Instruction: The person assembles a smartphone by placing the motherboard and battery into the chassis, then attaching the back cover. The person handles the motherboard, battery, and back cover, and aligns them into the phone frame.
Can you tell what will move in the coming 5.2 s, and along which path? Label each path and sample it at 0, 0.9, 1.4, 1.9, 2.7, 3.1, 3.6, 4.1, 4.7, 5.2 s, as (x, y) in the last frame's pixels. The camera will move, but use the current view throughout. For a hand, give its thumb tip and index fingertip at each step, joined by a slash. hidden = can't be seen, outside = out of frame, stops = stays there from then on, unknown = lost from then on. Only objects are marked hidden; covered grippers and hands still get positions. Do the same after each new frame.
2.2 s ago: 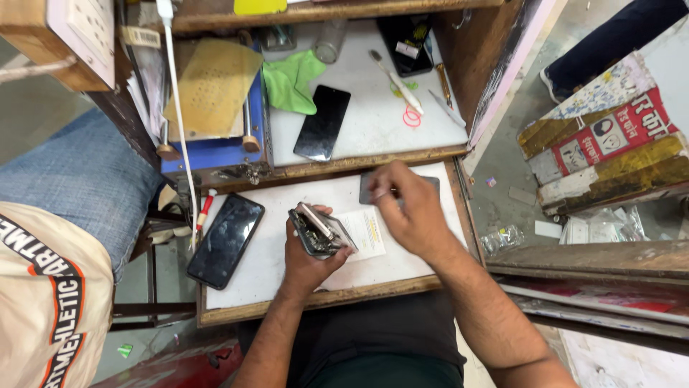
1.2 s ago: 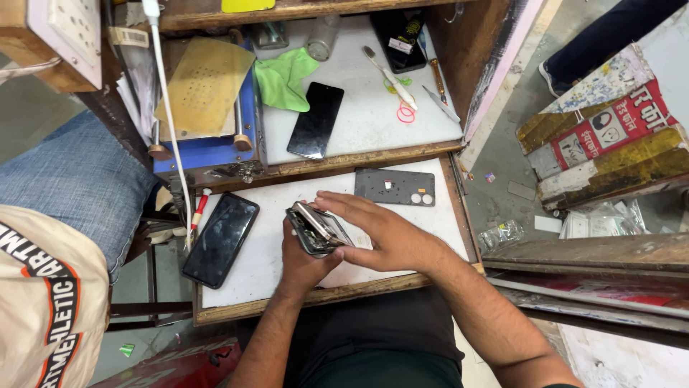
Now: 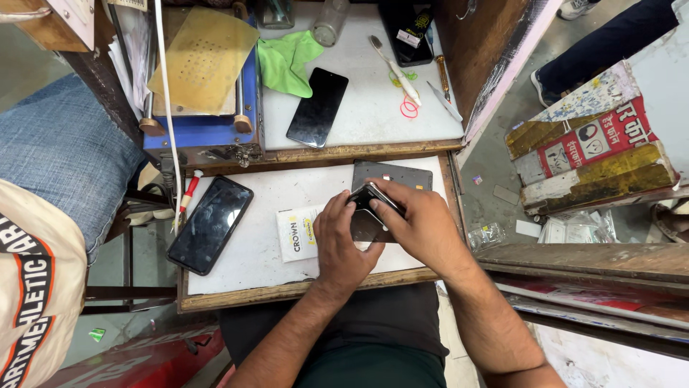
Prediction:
opened smartphone chassis with loose black display panel: (369, 211) (363, 218) (341, 218) (326, 212) (291, 200) (290, 201) (291, 206) (288, 204) (297, 203) (345, 204)
left hand: (381, 233)/(353, 203) (370, 232)/(352, 217) (358, 230)/(324, 215) (355, 230)/(303, 199) (270, 206)/(279, 190) (269, 208)/(276, 191) (269, 212)/(280, 195) (257, 208)/(267, 190) (270, 209)/(282, 191) (321, 213)/(314, 194)
right hand: (376, 207)/(374, 182) (362, 204)/(364, 192) (362, 220)/(365, 203) (346, 224)/(348, 188) (326, 222)/(328, 210) (325, 220)/(329, 207) (320, 221)/(324, 209) (335, 237)/(334, 218) (336, 238)/(327, 217) (363, 190)/(331, 190)

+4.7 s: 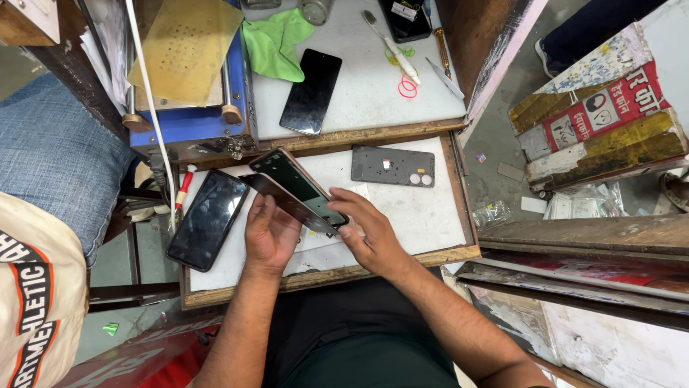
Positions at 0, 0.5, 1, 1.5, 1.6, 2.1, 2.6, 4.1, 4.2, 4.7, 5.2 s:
opened smartphone chassis with loose black display panel: (296, 193) (345, 192) (348, 193) (339, 201) (342, 199) (350, 191) (352, 188) (344, 199) (345, 200) (341, 207) (336, 207)
left hand: (269, 200)/(280, 181) (321, 203)/(313, 183) (331, 199)/(326, 204) (325, 183)/(316, 200) (330, 188)/(319, 206) (336, 201)/(327, 215) (336, 212)/(330, 226) (319, 186)/(316, 175) (319, 186)/(317, 177) (318, 185)/(315, 183) (314, 187)/(312, 191)
right hand: (337, 227)/(328, 206) (363, 177)/(330, 178) (363, 178)/(337, 181) (355, 184)/(333, 189) (358, 181)/(335, 187) (364, 176)/(342, 182) (367, 171)/(347, 174) (353, 196)/(334, 194) (353, 201)/(336, 196) (345, 209)/(335, 209) (344, 208)/(331, 206)

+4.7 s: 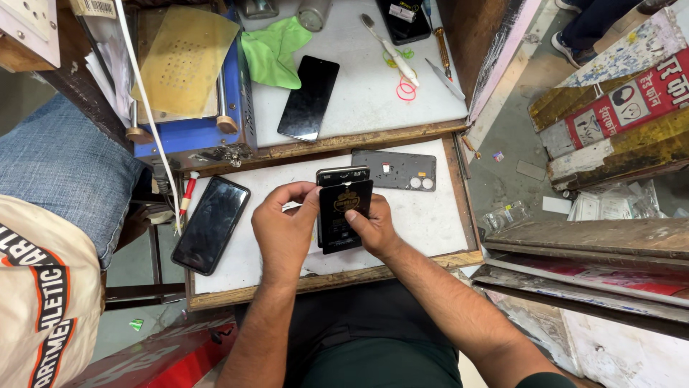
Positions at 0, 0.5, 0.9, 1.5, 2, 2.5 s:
left hand: (319, 190)/(316, 187) (316, 191)/(314, 195) (315, 192)/(314, 179) (229, 172)/(223, 169) (217, 156)/(211, 155) (310, 205)/(310, 193)
right hand: (348, 213)/(339, 212) (348, 211)/(335, 210) (364, 191)/(336, 198) (369, 186)/(339, 196) (368, 188)/(338, 199) (367, 193)/(336, 201)

